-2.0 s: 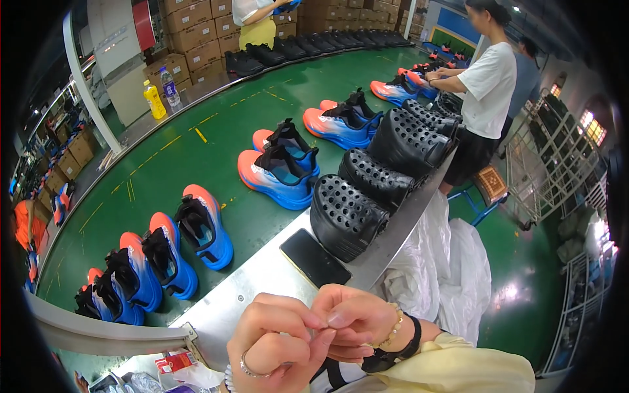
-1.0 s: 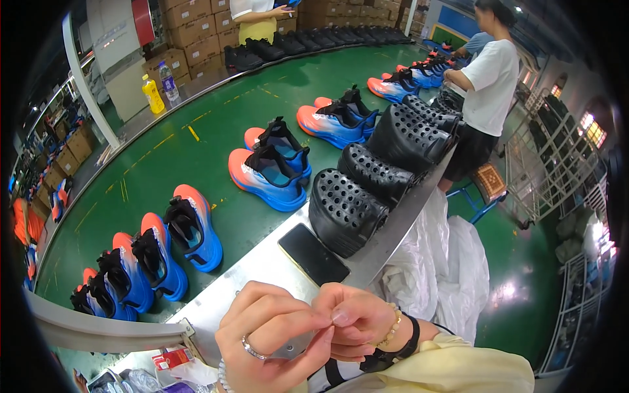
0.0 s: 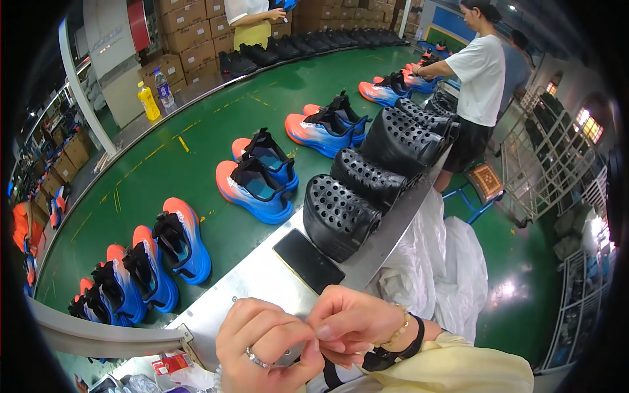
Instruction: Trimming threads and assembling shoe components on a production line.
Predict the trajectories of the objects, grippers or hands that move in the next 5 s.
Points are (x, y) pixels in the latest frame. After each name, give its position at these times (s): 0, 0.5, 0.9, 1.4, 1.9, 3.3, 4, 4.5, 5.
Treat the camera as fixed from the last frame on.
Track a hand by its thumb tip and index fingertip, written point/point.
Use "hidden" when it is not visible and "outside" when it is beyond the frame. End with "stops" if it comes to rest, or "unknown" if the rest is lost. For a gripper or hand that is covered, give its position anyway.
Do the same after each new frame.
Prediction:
left hand: (312, 338)/(311, 335) (319, 315)/(314, 310) (333, 312)/(328, 303) (339, 305)/(336, 294) (339, 301)/(338, 291) (365, 271)/(363, 259) (361, 257)/(370, 246) (378, 246)/(378, 231) (384, 243)/(383, 230)
right hand: (314, 332)/(338, 348) (329, 309)/(353, 328) (338, 300)/(363, 319) (346, 291)/(370, 311) (347, 289)/(367, 307) (371, 258)/(390, 281) (368, 243)/(388, 266) (391, 231)/(411, 254) (389, 231)/(409, 253)

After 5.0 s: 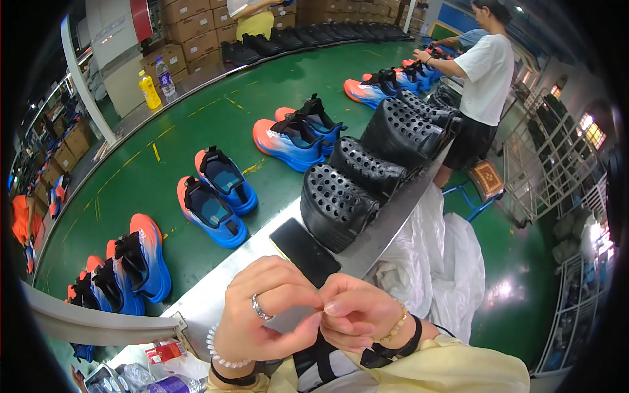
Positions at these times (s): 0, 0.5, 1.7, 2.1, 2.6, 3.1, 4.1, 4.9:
blue and orange sneaker: (211, 212) (211, 212) (197, 207) (234, 194) (222, 203) (215, 208) (214, 194) (212, 205)
black perforated shoe insert: hidden hidden (455, 120) (423, 125) (416, 82) (226, 191) (212, 197) hidden
left hand: (317, 314)/(313, 304) (319, 306)/(315, 300) (221, 229)/(202, 219) (256, 218)/(234, 207) (249, 230)/(211, 213) (250, 226)/(217, 216) (208, 221)/(192, 204) (209, 216)/(198, 205)
right hand: (324, 302)/(349, 326) (324, 296)/(342, 320) (490, 149)/(483, 150) (434, 132)/(449, 131) (427, 109)/(440, 102) (224, 195)/(241, 182) (217, 234)/(224, 223) (216, 247)/(220, 229)

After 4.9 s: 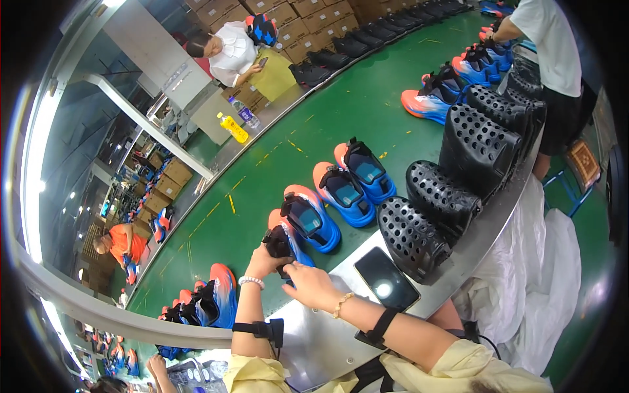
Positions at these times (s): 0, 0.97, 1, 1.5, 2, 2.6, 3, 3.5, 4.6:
blue and orange sneaker: (285, 246) (244, 282) stops
blue and orange sneaker: (312, 218) (312, 218) (312, 218) (299, 220) (296, 227) (293, 240) (288, 240) (284, 242) (254, 247)
black perforated shoe insert: (496, 108) (496, 108) (496, 108) (492, 103) (496, 57) (295, 227) (301, 224) (293, 228) hidden
left hand: (283, 256)/(273, 246) (279, 243)/(261, 224) (273, 237)/(259, 223) (302, 208)/(290, 200) (312, 246)/(297, 236) (322, 255)/(310, 247) (321, 258)/(308, 249) (318, 258)/(306, 255) (313, 254)/(287, 242)
right hand: (282, 288)/(286, 272) (326, 312)/(312, 275) (354, 300)/(343, 261) (505, 115)/(511, 89) (514, 88)/(522, 67) (292, 240)/(300, 223) (303, 235)/(305, 228) (290, 241)/(301, 241) (464, 144)/(462, 139)

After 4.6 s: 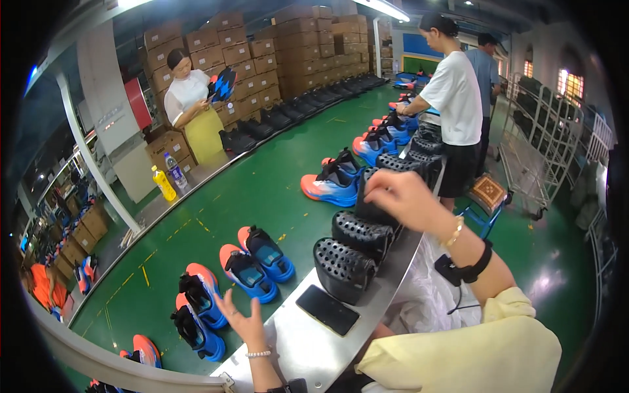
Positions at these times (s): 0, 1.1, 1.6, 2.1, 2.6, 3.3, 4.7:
blue and orange sneaker: (248, 274) (252, 274) (245, 279) (240, 275) (239, 284) (236, 285) (224, 292)
black perforated shoe insert: (376, 195) (294, 254) (250, 269) (246, 263) hidden hidden hidden
black perforated shoe insert: hidden hidden hidden (400, 162) (400, 162) (401, 161) (266, 252)
left hand: (254, 302)/(230, 291) (251, 280)/(236, 268) (272, 293)/(248, 288) (273, 294)/(257, 287) (225, 297)/(211, 286) (231, 286)/(217, 277) (281, 275)/(267, 270)
right hand: (374, 195)/(373, 193) (302, 256)/(319, 233) (244, 274)/(253, 259) (241, 270)/(245, 267) (335, 279)/(322, 262) (414, 164)/(417, 155) (266, 256)/(273, 237)

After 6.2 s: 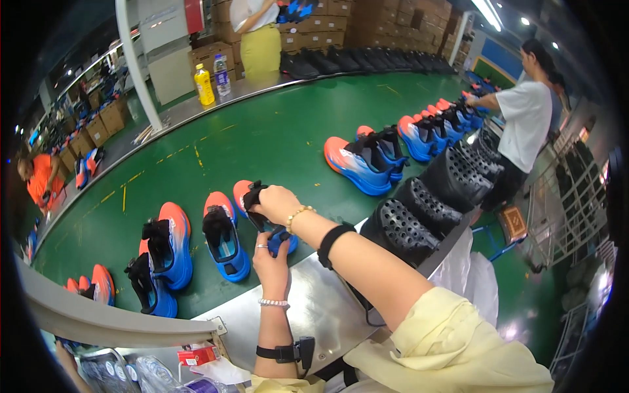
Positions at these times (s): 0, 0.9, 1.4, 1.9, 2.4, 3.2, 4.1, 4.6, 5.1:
blue and orange sneaker: (263, 216) (230, 216) stops
blue and orange sneaker: hidden (367, 159) (326, 195) (289, 214) (282, 211) (284, 204) (277, 212) (263, 216) (260, 218)
black perforated shoe insert: (464, 173) (464, 173) (467, 176) (361, 207) (289, 200) hidden hidden hidden hidden
black perforated shoe insert: hidden hidden hidden hidden hidden (483, 156) (472, 160) (472, 160) (515, 154)
left hand: (287, 244)/(274, 238) (371, 188)/(370, 167) (337, 209)/(321, 206) (313, 241)/(283, 225) (314, 237)/(293, 221) (284, 243)/(281, 225) (271, 218)/(263, 200) (260, 220)/(250, 201) (268, 192)/(250, 167)
right hand: (250, 209)/(264, 205) (501, 192)/(496, 191) (467, 186)/(481, 186) (373, 206)/(396, 193) (285, 210)/(299, 200) (314, 260)/(314, 247) (482, 167)/(489, 157) (479, 173)/(487, 161) (524, 179)/(530, 163)

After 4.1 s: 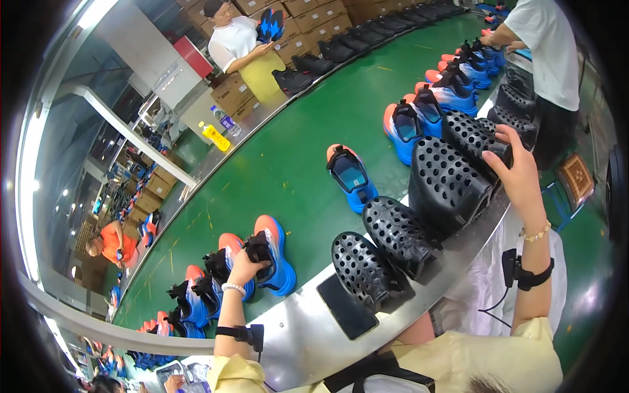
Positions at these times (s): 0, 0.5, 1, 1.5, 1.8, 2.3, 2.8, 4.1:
blue and orange sneaker: (351, 178) (351, 178) (351, 178) (330, 192) (292, 235) (279, 239) (278, 235) (253, 259)
black perforated shoe insert: (477, 140) (478, 139) (534, 118) (416, 222) (298, 232) (282, 231) (292, 224) hidden
left hand: (268, 261)/(259, 247) (264, 262)/(253, 247) (249, 246)/(227, 231) (346, 218)/(335, 211) (315, 254)/(305, 252) (312, 259)/(299, 248) (311, 258)/(297, 250) (271, 267)/(256, 254)
right hand: (489, 153)/(501, 127) (489, 162)/(500, 135) (557, 170)/(565, 130) (434, 288)/(456, 221) (290, 256)/(310, 221) (274, 241)/(293, 228) (295, 233)/(298, 229) (258, 257)/(258, 249)

